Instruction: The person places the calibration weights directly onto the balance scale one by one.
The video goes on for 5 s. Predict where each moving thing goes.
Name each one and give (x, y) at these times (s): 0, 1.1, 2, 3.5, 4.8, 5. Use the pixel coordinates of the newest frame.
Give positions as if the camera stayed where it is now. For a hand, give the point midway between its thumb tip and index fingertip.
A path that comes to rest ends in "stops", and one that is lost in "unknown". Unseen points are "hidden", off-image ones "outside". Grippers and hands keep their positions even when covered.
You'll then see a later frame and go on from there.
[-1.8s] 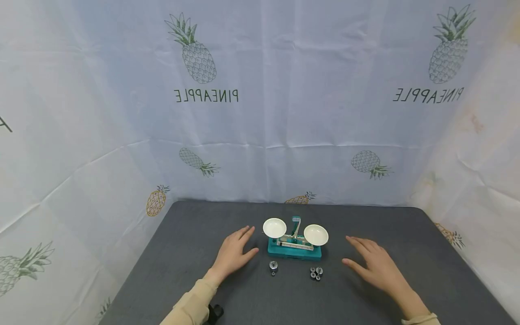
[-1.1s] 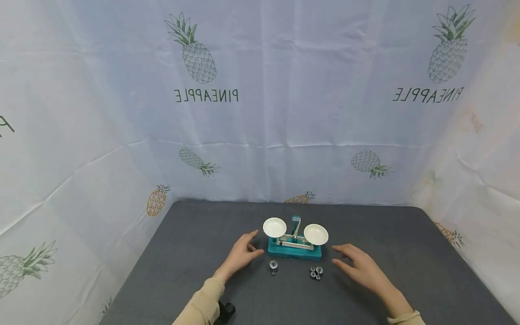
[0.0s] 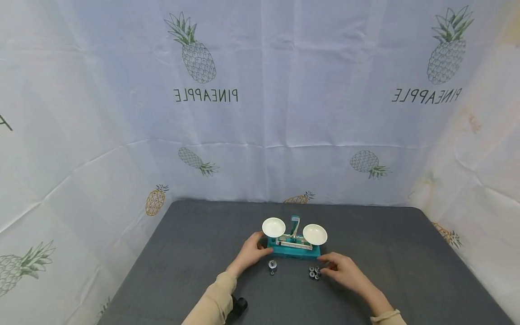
medium silver calibration weight: (318, 271) (318, 270) (318, 270) (319, 243) (311, 230) (311, 230)
right hand: (320, 269) (317, 276) (318, 275) (321, 247) (311, 233) (311, 232)

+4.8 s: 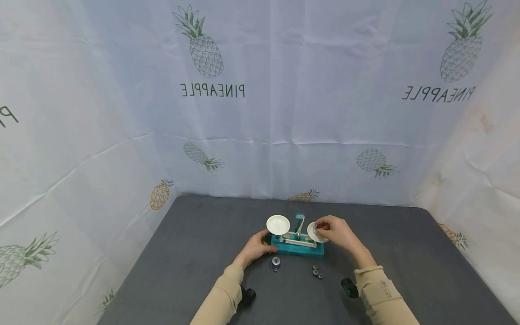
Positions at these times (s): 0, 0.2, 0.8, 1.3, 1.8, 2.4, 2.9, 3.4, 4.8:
right hand: (316, 231) (316, 230) (320, 230) (323, 234) (324, 248) (320, 268) (321, 279) (321, 282) (322, 276)

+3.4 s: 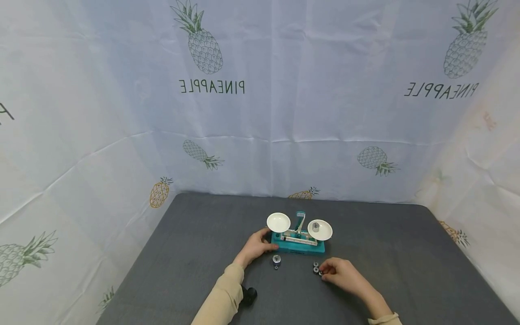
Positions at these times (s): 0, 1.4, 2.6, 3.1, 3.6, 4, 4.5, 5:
tiny silver calibration weight: (321, 274) (322, 270) (325, 244) (327, 234) (324, 230) stops
right hand: (322, 280) (322, 275) (325, 248) (328, 237) (325, 232) stops

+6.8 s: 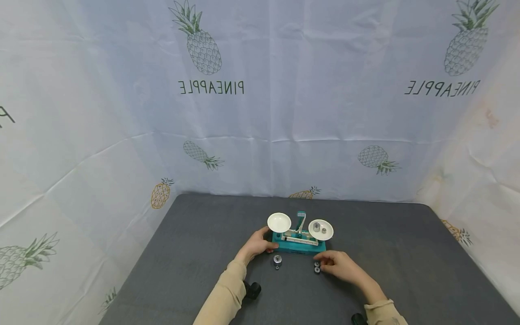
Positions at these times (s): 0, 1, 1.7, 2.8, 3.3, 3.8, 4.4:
small silver calibration weight: (317, 265) (321, 266) (323, 256) (318, 234) stops
right hand: (318, 268) (322, 271) (324, 260) (320, 236) (317, 236) (318, 235) (322, 236)

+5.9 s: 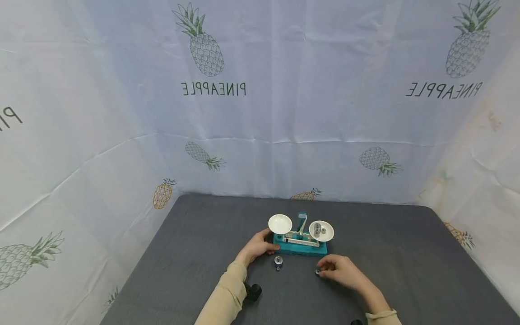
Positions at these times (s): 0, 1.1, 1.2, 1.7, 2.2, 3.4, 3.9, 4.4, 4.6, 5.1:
small silver calibration weight: (318, 272) (319, 265) (321, 262) (324, 247) (324, 235) stops
right hand: (319, 275) (320, 269) (321, 266) (325, 252) (327, 239) (325, 235) (324, 233) (330, 235) (329, 240) (329, 246)

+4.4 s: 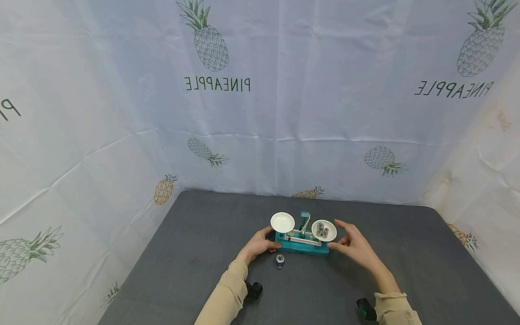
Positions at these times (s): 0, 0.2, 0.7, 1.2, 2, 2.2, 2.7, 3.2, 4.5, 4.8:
left hand: (280, 239) (280, 239) (280, 239) (280, 239) (279, 239) (276, 239) (276, 252) (282, 264) (282, 261) (282, 257)
right hand: (333, 235) (332, 240) (332, 246) stops

